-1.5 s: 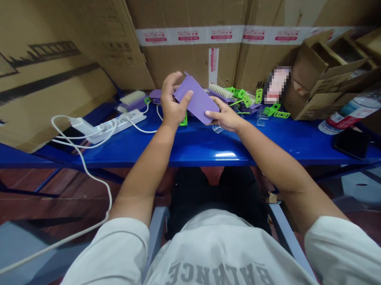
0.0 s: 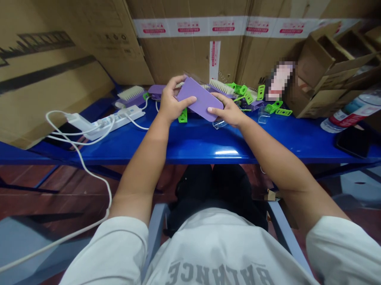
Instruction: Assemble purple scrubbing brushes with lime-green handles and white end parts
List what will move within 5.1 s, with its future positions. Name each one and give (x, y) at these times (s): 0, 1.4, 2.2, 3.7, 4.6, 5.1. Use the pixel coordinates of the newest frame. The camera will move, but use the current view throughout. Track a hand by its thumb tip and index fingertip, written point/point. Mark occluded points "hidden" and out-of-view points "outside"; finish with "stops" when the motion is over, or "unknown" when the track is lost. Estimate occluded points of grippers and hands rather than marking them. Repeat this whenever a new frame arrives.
purple scrubbing brush with white bristles and green insert: (199, 100) (194, 93) (194, 94) (198, 99) (201, 100) (202, 101)
left hand: (196, 103)/(191, 90) (204, 116)/(192, 80) (206, 112)/(191, 84) (194, 103)/(204, 87) (199, 107)/(206, 88) (200, 107)/(208, 91)
right hand: (205, 110)/(205, 97) (211, 112)/(209, 108) (210, 117)/(209, 111) (204, 110)/(208, 102) (204, 104)/(209, 101) (205, 109)/(208, 105)

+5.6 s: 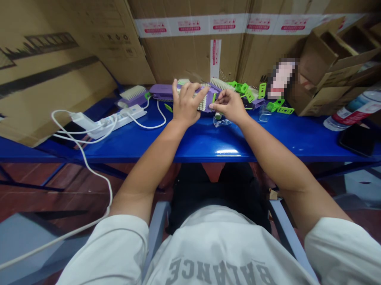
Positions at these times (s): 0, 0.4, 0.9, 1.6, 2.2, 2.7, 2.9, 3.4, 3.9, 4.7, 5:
purple scrubbing brush with white bristles and green insert: (203, 99) (202, 99) (202, 98) (196, 90) (195, 89) (197, 93) (197, 93) (198, 94) (199, 95) (200, 97) (201, 98)
white end part: hidden hidden hidden (223, 111) (223, 110) (223, 109) (223, 108) (225, 102) (224, 100) (223, 94) (223, 93)
left hand: (200, 104)/(209, 90) (201, 104)/(208, 89) (202, 104)/(207, 87) (206, 108)/(193, 81) (204, 106)/(190, 80) (206, 110)/(194, 81) (208, 110)/(196, 83) (208, 110)/(196, 83) (207, 111)/(197, 84) (209, 112)/(200, 87) (209, 112)/(201, 88)
right hand: (204, 108)/(214, 100) (203, 106)/(211, 100) (203, 109)/(211, 106) (217, 88)/(214, 95) (218, 110)/(217, 108) (220, 113)/(218, 113) (219, 110)/(219, 110) (220, 104)/(217, 99) (222, 103)/(218, 95) (219, 98)/(217, 84) (217, 95)/(217, 83)

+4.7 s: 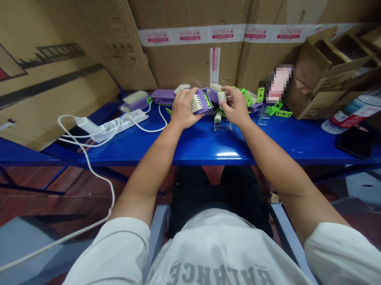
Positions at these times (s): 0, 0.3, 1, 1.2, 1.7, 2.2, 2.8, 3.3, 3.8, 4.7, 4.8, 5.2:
purple scrubbing brush with white bristles and green insert: (200, 101) (201, 102) (201, 104) (201, 105) (201, 104) (201, 105) (202, 105) (201, 106) (201, 106) (204, 108) stops
white end part: (222, 98) (222, 98) (222, 96) (220, 98) (217, 100) (216, 102) (216, 102) (215, 104) (214, 104) (216, 107) stops
left hand: (209, 116)/(200, 92) (209, 116)/(201, 93) (202, 115)/(202, 92) (200, 116)/(202, 92) (200, 116)/(203, 93) (201, 116)/(204, 93) (203, 115)/(204, 94) (202, 116)/(204, 94) (204, 116)/(204, 95) (201, 117)/(208, 97) stops
right hand: (218, 102)/(217, 89) (216, 99)/(216, 88) (220, 98)/(220, 87) (217, 100)/(219, 90) (215, 102)/(217, 92) (213, 104)/(215, 94) (212, 104)/(214, 94) (211, 107)/(214, 95) (208, 120)/(210, 95) (211, 105)/(209, 100) (211, 106)/(208, 99) (211, 105)/(211, 97)

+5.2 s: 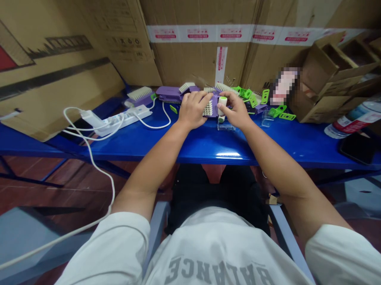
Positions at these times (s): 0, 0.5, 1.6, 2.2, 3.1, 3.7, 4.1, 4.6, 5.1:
right hand: (216, 105)/(216, 97) (221, 97)/(219, 99) (219, 97)/(223, 103) (220, 100)/(224, 102) (218, 99)/(220, 92) (210, 119)/(213, 89) (211, 116)/(212, 91) (213, 117)/(212, 94) (212, 116)/(213, 95)

